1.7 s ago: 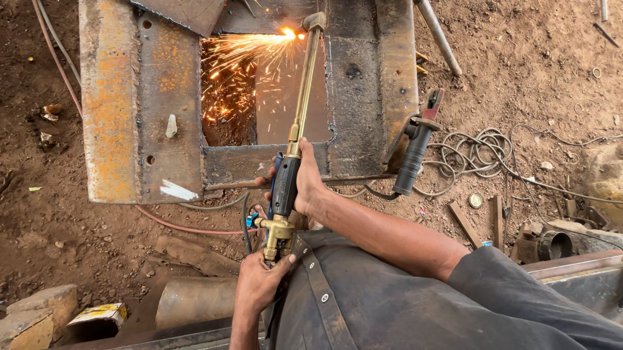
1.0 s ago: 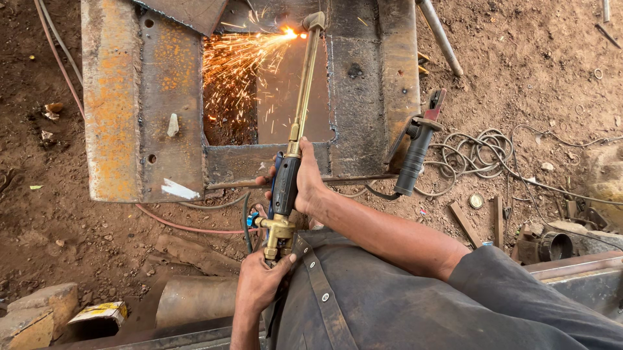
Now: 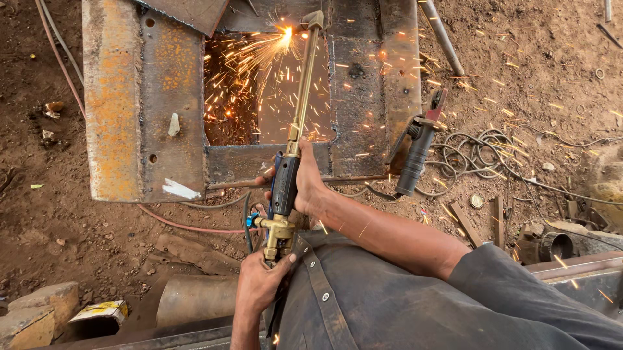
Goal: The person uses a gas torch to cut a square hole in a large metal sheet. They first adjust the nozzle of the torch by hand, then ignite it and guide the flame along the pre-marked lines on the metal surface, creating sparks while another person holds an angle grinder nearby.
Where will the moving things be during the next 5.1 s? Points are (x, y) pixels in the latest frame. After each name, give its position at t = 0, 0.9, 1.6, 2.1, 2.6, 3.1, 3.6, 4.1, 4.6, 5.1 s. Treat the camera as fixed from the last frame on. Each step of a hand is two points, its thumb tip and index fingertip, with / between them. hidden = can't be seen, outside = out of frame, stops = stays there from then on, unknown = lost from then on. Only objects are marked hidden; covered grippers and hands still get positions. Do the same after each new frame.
brass gas cutting torch: (293, 148) (291, 147) (289, 147) (288, 147) (286, 148) (286, 147) (290, 153) (309, 150) stops
left hand: (292, 257)/(284, 266) (292, 257)/(285, 267) (292, 257)/(284, 266) (292, 257)/(286, 264) (292, 257)/(285, 264) (291, 259)/(283, 270) (282, 273)/(275, 272) (297, 261)/(287, 263) stops
right hand: (306, 138)/(276, 161) (303, 139)/(275, 162) (301, 137)/(274, 161) (301, 138)/(273, 162) (299, 138)/(272, 163) (301, 139)/(270, 165) (269, 176)/(265, 174) (290, 167)/(287, 166) stops

